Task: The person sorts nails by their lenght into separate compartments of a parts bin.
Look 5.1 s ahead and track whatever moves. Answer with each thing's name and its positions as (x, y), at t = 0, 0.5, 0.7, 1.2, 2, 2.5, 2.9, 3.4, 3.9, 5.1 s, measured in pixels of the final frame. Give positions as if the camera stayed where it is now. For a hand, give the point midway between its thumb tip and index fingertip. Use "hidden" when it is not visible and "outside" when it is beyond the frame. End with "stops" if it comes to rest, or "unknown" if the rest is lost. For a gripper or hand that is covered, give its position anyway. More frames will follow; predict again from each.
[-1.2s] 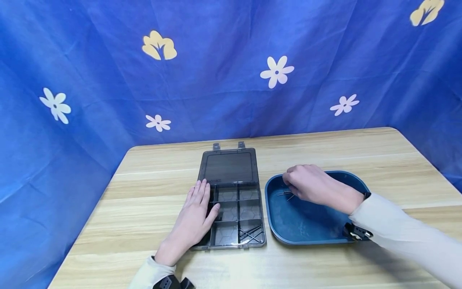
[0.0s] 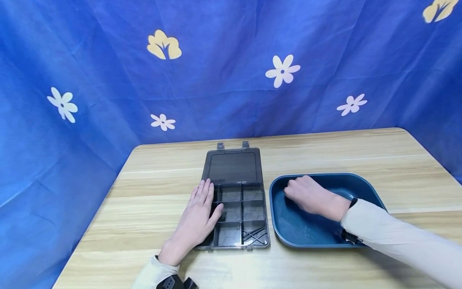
right hand: (281, 198) (282, 198) (283, 196) (277, 193) (250, 215) (240, 233) (244, 230) (253, 215) (283, 208) (309, 204)

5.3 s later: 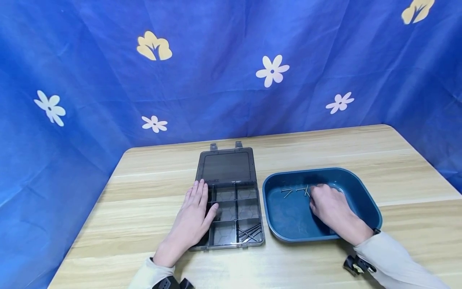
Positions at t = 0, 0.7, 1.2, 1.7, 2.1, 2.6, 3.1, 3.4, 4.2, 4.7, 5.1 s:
short silver nail: (307, 190) (305, 197) (310, 196) (303, 188) (281, 193) (252, 213) (224, 231) (226, 233) (231, 239) stops
right hand: (302, 201) (304, 203) (314, 195) (301, 189) (278, 194) (245, 213) (220, 229) (213, 234) (245, 203) (284, 194) (293, 199)

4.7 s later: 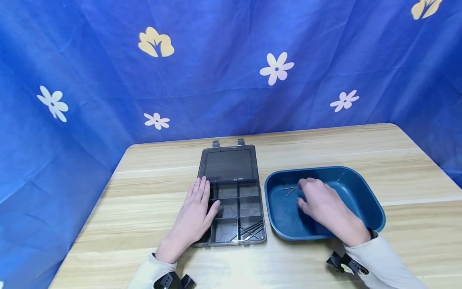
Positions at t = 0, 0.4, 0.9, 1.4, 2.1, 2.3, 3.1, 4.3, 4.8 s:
short silver nail: hidden hidden hidden hidden hidden (300, 199) (280, 203) hidden hidden
right hand: (287, 194) (296, 199) (303, 205) (302, 207) (293, 203) (289, 202) (271, 205) (221, 221) (210, 223)

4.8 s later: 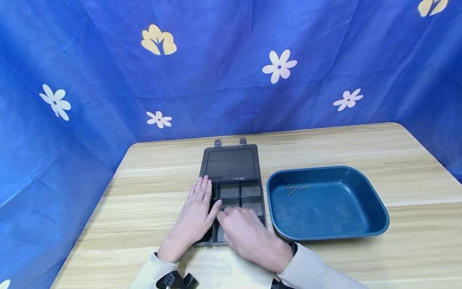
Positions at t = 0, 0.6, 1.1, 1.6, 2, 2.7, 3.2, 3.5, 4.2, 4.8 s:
short silver nail: (305, 187) (305, 187) (305, 187) (305, 187) hidden hidden hidden hidden (313, 201) (295, 194)
right hand: (211, 222) (215, 218) (231, 210) (252, 198) (273, 191) (288, 194) (291, 194) (294, 194) (308, 203) (286, 198)

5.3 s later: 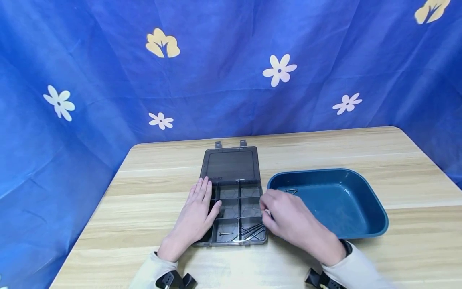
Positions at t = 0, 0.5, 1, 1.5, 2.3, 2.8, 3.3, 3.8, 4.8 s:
short silver nail: (266, 211) (245, 220) (225, 229) stops
short silver nail: (294, 193) (294, 193) (294, 193) (294, 193) (294, 193) (295, 198) (298, 205) (297, 203) (281, 187)
right hand: (253, 212) (222, 228) (220, 226) (245, 201) (284, 196) (291, 204) (293, 207) (292, 207) (275, 192)

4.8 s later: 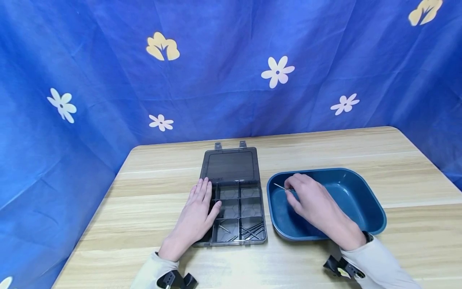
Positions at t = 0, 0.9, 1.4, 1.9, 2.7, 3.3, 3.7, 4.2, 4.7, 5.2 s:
short silver nail: (279, 186) (257, 194) hidden hidden (230, 229) stops
right hand: (274, 191) (252, 198) unknown

